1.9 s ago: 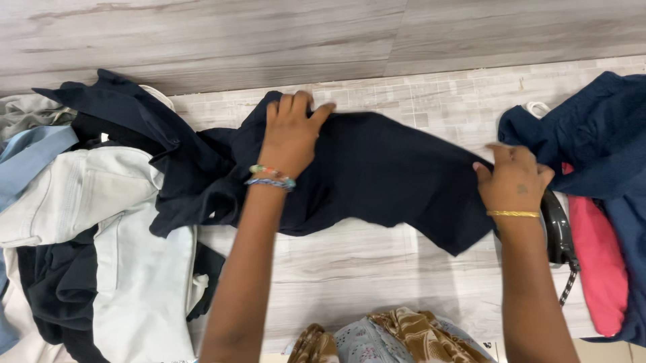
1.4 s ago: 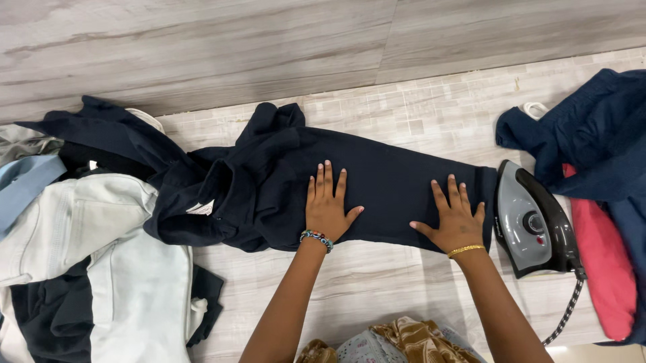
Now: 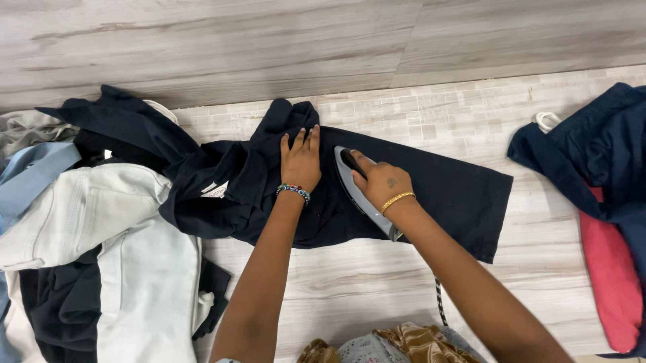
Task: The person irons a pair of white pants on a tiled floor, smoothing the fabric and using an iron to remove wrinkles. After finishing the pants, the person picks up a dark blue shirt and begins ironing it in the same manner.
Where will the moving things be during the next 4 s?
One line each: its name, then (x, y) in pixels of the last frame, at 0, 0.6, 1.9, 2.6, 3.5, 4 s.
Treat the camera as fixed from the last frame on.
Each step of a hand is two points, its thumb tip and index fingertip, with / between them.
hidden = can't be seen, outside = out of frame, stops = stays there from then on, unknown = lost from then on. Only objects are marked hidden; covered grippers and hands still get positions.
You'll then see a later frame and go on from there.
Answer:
dark navy button-up shirt: (283, 187) (306, 186) (304, 183) (304, 183) (305, 206) (285, 205)
grey and black electric iron: (369, 194) (372, 180) (467, 201) (497, 218) (537, 238) (537, 238)
left hand: (313, 153)/(315, 125) (306, 139)/(314, 118) (401, 184)/(389, 154) (410, 189)/(405, 159) (395, 260)/(409, 238) (333, 244)/(308, 231)
right hand: (355, 170)/(357, 148) (356, 157)/(361, 137) (463, 172)/(474, 156) (496, 190)/(505, 174) (446, 201)/(450, 180) (341, 286)/(351, 275)

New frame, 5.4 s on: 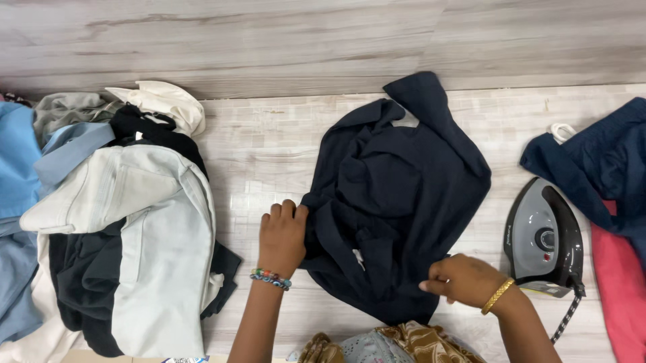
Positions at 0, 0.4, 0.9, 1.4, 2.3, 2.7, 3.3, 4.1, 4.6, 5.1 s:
dark navy button-up shirt: (389, 197) (390, 197) (399, 225) (554, 74) (407, 161) (385, 161) (381, 141) (367, 154) (358, 259) (407, 83)
left hand: (293, 231)/(302, 209) (307, 231)/(318, 191) (355, 265)/(358, 245) (368, 43)/(394, 39) (292, 209)/(297, 211) (369, 239)/(362, 205) (278, 186)/(292, 173) (329, 211)/(330, 201) (318, 285)/(311, 274) (233, 139)/(277, 120)
right hand: (423, 289)/(438, 292) (435, 249)/(412, 202) (417, 233)/(407, 218) (581, 209)/(585, 183) (482, 258)/(482, 235) (422, 231)/(430, 217) (453, 162)/(457, 155) (452, 169)/(453, 161) (417, 283)/(417, 271) (540, 139)/(558, 144)

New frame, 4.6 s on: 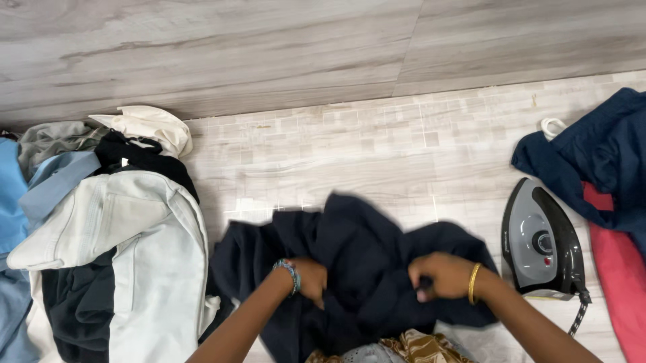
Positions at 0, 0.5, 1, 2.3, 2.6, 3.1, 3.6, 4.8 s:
dark navy button-up shirt: (358, 272) (387, 103) (370, 194) (365, 219) (350, 232) (366, 246) (377, 256) (376, 200)
left hand: (320, 302)/(313, 290) (212, 175)/(255, 152) (304, 279)/(307, 260) (339, 118)/(354, 87) (355, 150)/(364, 142) (332, 168)/(337, 164) (365, 209)/(343, 198) (339, 153)/(322, 124)
right hand: (419, 293)/(419, 281) (527, 152)/(545, 157) (501, 254)/(502, 241) (422, 157)/(425, 126) (390, 236)/(390, 231) (421, 201)/(426, 189) (507, 238)/(509, 230) (448, 144)/(477, 108)

